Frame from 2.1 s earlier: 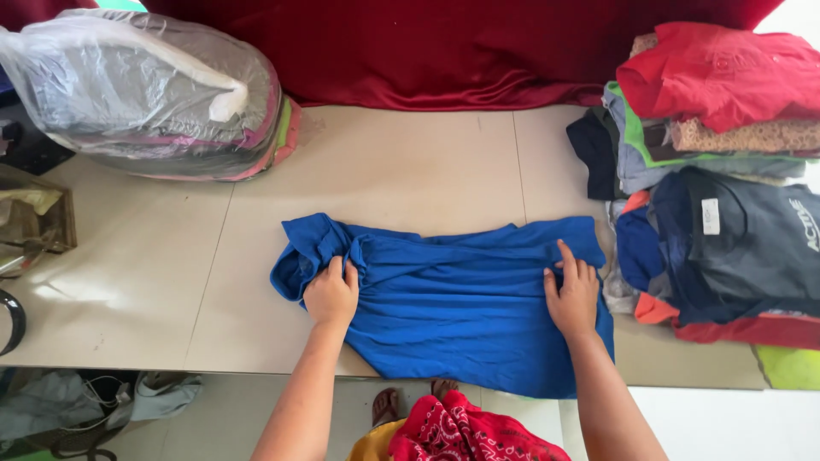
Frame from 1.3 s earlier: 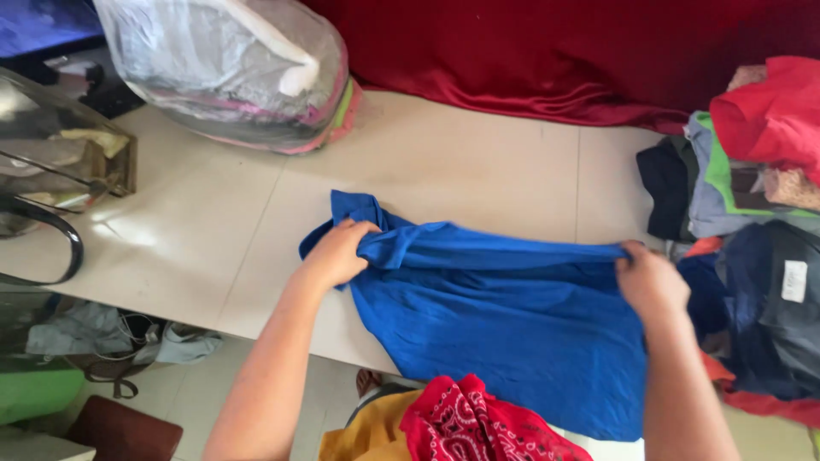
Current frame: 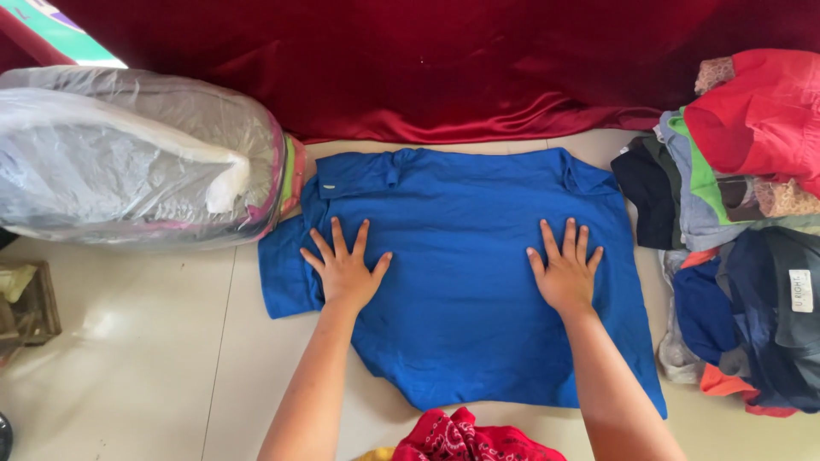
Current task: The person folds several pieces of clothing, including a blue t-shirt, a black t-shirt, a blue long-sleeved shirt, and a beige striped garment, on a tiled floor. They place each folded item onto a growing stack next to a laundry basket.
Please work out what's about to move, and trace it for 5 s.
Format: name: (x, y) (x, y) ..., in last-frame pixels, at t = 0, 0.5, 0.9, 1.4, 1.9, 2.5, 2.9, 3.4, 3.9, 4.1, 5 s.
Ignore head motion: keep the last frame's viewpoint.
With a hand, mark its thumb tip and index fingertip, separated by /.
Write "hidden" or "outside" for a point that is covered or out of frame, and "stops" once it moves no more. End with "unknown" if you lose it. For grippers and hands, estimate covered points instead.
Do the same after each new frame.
blue polo shirt: (464, 273) (470, 289) (477, 299) (487, 277) (470, 285) (462, 288) (458, 315) (553, 195) (479, 282) (480, 296) (471, 303)
left hand: (389, 255)/(364, 222) (337, 335)/(327, 338) (397, 324)/(371, 302) (399, 289)/(367, 276) (340, 336)/(325, 308) (347, 394)/(320, 372) (304, 356)/(306, 356) (220, 190)/(244, 167) (336, 373)/(307, 342) (320, 390)/(287, 354) (329, 323)/(328, 309)
right hand: (530, 251)/(542, 224) (482, 354)/(481, 345) (438, 384)/(436, 370) (492, 314)/(483, 306) (495, 345)/(490, 335) (600, 367)/(618, 355) (643, 336)/(627, 332) outside (655, 359)/(668, 330) (667, 376)/(696, 340) (538, 333)/(544, 298)

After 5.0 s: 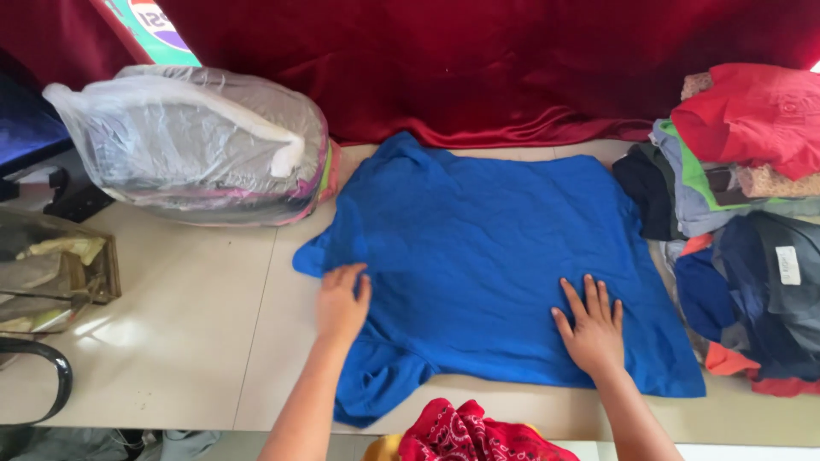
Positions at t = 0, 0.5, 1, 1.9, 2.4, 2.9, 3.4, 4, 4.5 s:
blue polo shirt: (493, 271) (509, 269) (521, 273) (487, 265) (485, 266) (478, 264) (490, 268) (495, 258) (496, 277)
left hand: (366, 279)/(367, 267) (395, 241)/(401, 235) (409, 259)/(414, 251) (346, 219)/(333, 213) (331, 249)/(315, 287) (319, 250)/(302, 245) (437, 356)/(438, 346) (413, 341)/(418, 330) (424, 383)/(409, 361)
right hand: (554, 312)/(562, 282) (553, 308)/(565, 276) (429, 227)/(448, 200) (526, 264)/(532, 239) (523, 275)/(524, 244) (451, 339)/(437, 322) (499, 364)/(490, 356) (566, 358)/(556, 338) (639, 391)/(633, 384)

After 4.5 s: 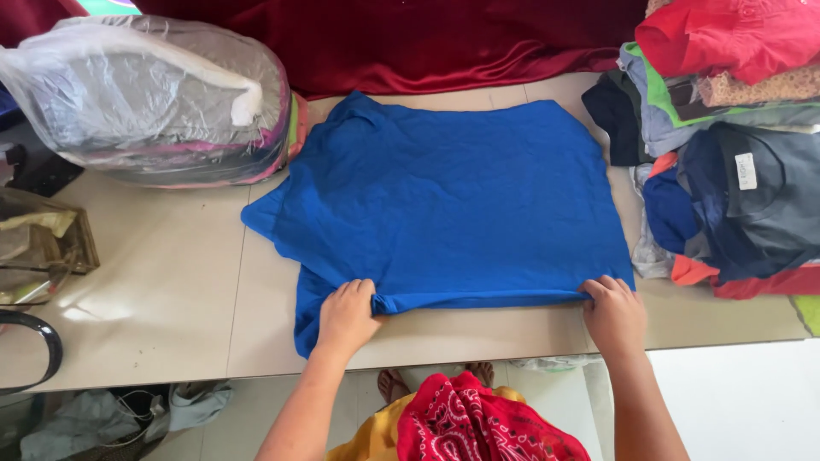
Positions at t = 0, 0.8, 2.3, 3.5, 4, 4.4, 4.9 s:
blue polo shirt: (448, 209) (444, 200) (447, 219) (422, 201) (428, 196) (445, 207) (444, 220)
left hand: (385, 318)/(368, 298) (303, 291)/(315, 281) (387, 278)/(378, 237) (294, 214)/(297, 200) (340, 201)/(348, 187) (395, 245)/(382, 208) (380, 235)/(362, 217)
right hand: (588, 303)/(583, 297) (600, 281)/(587, 274) (553, 250)/(562, 221) (374, 226)/(363, 216) (379, 236)/(366, 222) (498, 236)/(511, 210) (508, 231)/(516, 208)

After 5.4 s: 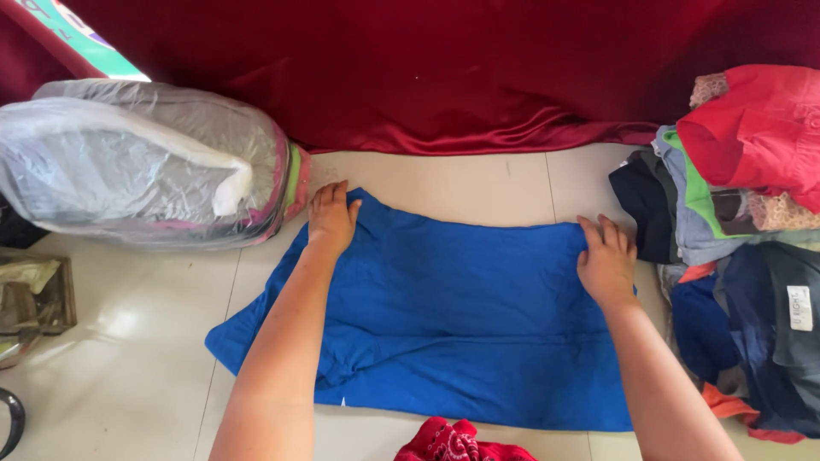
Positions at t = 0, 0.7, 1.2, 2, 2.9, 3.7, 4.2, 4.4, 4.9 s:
blue polo shirt: (448, 318) (448, 325) (455, 350) (444, 350) (436, 361) (417, 351) (416, 350) (420, 345) (433, 349)
left hand: (359, 202)/(346, 185) (333, 254)/(341, 238) (361, 395)/(354, 374) (403, 363)/(393, 325) (296, 350)/(288, 333) (295, 358)/(288, 348) (299, 313)/(290, 305) (300, 309)/(281, 288) (394, 354)/(378, 312)
right hand: (584, 256)/(580, 221) (616, 282)/(619, 270) (611, 347)/(627, 338) (544, 336)/(552, 303) (370, 408)/(361, 359) (334, 390)/(343, 345) (354, 354)/(356, 343) (374, 324)/(378, 313) (456, 320)/(474, 289)

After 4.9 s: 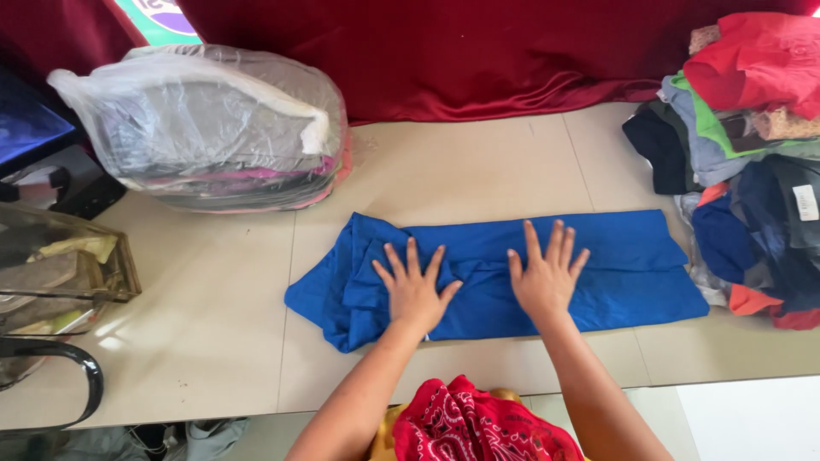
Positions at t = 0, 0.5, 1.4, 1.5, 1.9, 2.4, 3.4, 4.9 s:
blue polo shirt: (493, 279) (495, 279) (499, 282) (494, 285) (468, 283) (411, 286) (433, 286) (565, 264)
left hand: (458, 284)/(441, 248) (462, 288)/(447, 251) (459, 286)/(445, 245) (444, 283)/(443, 255) (385, 296)/(370, 268) (372, 298)/(345, 271) (389, 297)/(401, 269) (611, 302)/(639, 265)
right hand: (511, 254)/(527, 225) (617, 268)/(631, 249) (681, 276)/(668, 273) (681, 277)/(665, 274) (602, 231)/(591, 222) (387, 297)/(394, 262) (475, 296)/(473, 267) (668, 275)/(674, 265)

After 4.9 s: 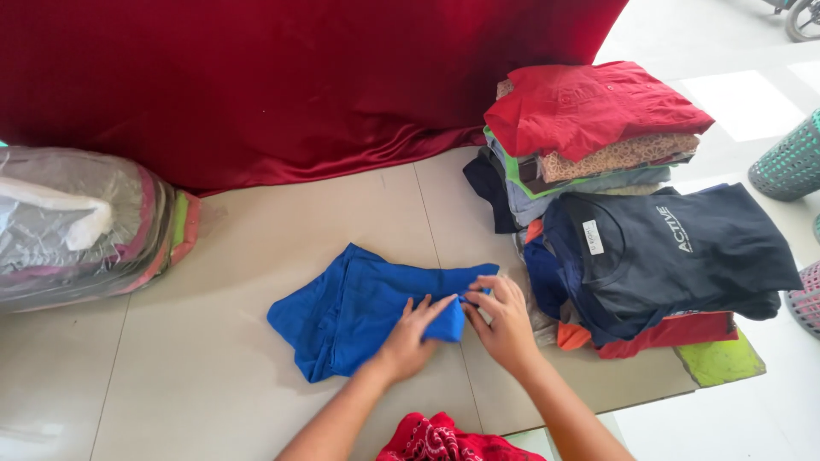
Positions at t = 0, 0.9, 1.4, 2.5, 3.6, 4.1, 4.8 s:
blue polo shirt: (378, 311) (458, 215) (534, 251) (662, 232) (669, 232) (642, 227) (642, 227)
left hand: (435, 338)/(453, 297) (342, 209)/(353, 211) (423, 252)/(444, 258) (601, 274)/(621, 231) (582, 291)/(607, 248) (498, 346)/(505, 306) (502, 460)/(550, 443)
right hand: (465, 309)/(467, 298) (467, 171)/(450, 179) (630, 196)/(597, 205) (671, 190)/(686, 183) (656, 219)/(681, 192) (507, 357)/(520, 316) outside/(555, 449)

